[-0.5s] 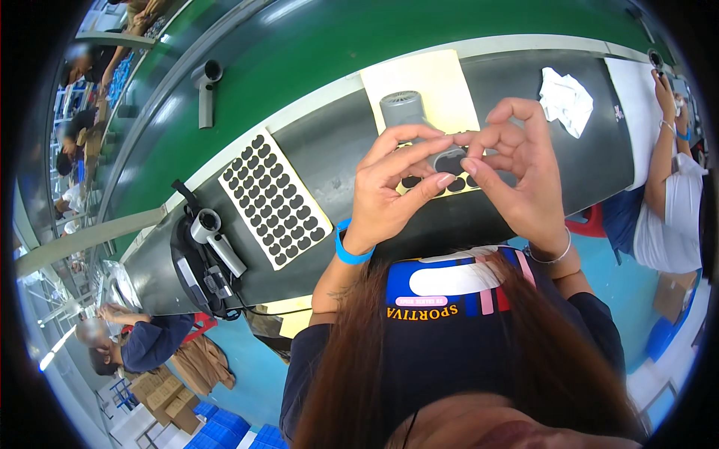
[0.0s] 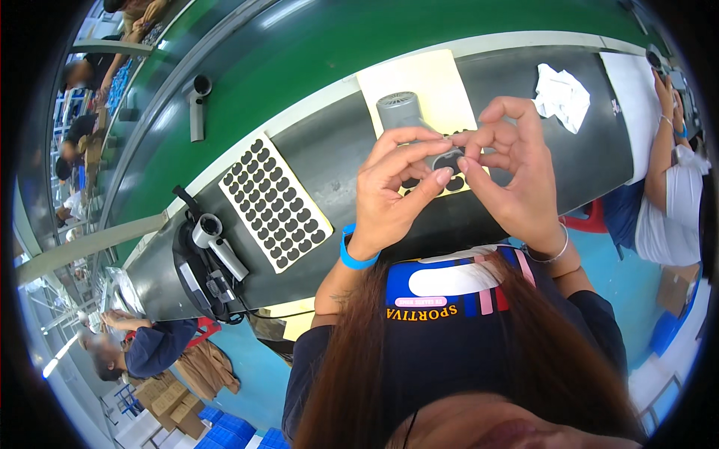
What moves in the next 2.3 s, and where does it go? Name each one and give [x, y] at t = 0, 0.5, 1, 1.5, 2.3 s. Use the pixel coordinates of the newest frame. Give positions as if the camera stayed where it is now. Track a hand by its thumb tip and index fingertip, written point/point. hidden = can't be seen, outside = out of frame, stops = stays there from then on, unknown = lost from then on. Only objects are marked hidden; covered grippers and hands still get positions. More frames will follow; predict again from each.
grey hair dryer housing: [411, 125] [411, 125] [410, 121] [398, 117] [416, 78]
left hand: [447, 176]/[447, 143] [441, 167]/[444, 146] [441, 164]/[444, 145] [374, 130]/[406, 126] [402, 120]/[381, 99]
right hand: [465, 162]/[483, 115] [466, 159]/[481, 115] [465, 158]/[481, 115] [561, 390]/[598, 367] unknown

